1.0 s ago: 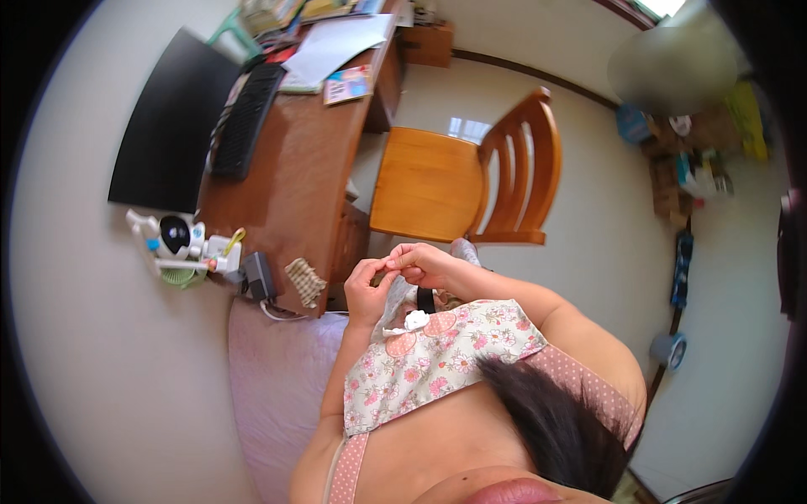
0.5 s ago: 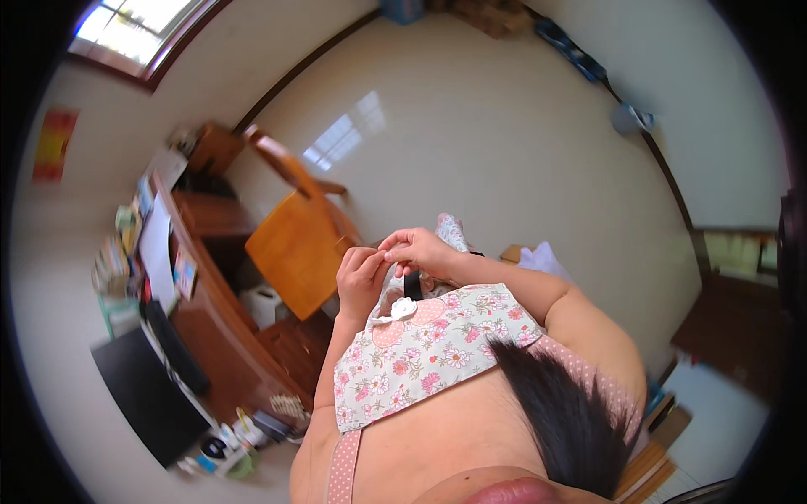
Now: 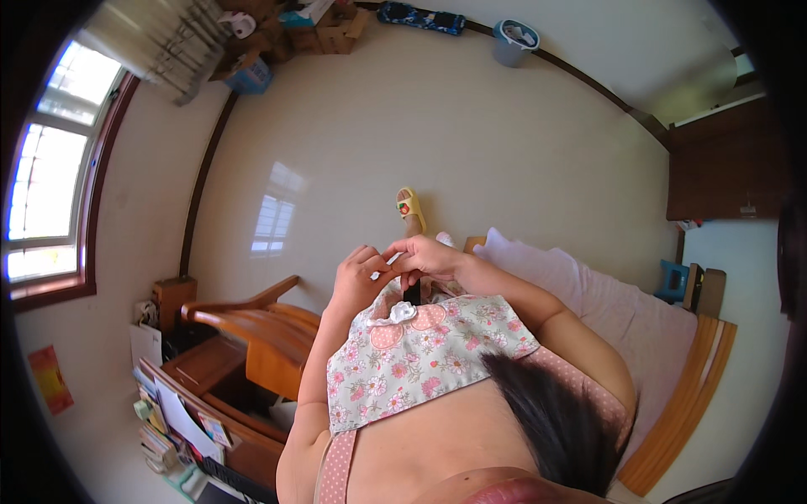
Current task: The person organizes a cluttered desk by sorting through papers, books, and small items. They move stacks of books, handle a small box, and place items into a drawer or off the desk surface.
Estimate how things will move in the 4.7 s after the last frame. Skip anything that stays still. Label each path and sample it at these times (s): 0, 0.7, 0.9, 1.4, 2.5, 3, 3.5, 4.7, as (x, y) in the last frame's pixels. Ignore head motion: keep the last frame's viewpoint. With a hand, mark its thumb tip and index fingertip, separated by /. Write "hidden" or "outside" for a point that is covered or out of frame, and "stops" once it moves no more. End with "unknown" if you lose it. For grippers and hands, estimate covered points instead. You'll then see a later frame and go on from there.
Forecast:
left hand: (396, 272)/(384, 271) (435, 130)/(426, 129) (435, 108)/(428, 109) (454, 62)/(451, 65) (414, 133)/(406, 143) (329, 251)/(330, 258) (195, 317)/(197, 322) (192, 465)/(204, 468)
right hand: (393, 268)/(381, 265) (473, 130)/(470, 134) (528, 89)/(526, 91) (541, 33)/(540, 33) (428, 92)/(427, 96) (325, 160)/(328, 165) (191, 253)/(196, 255) (163, 430)/(166, 428)

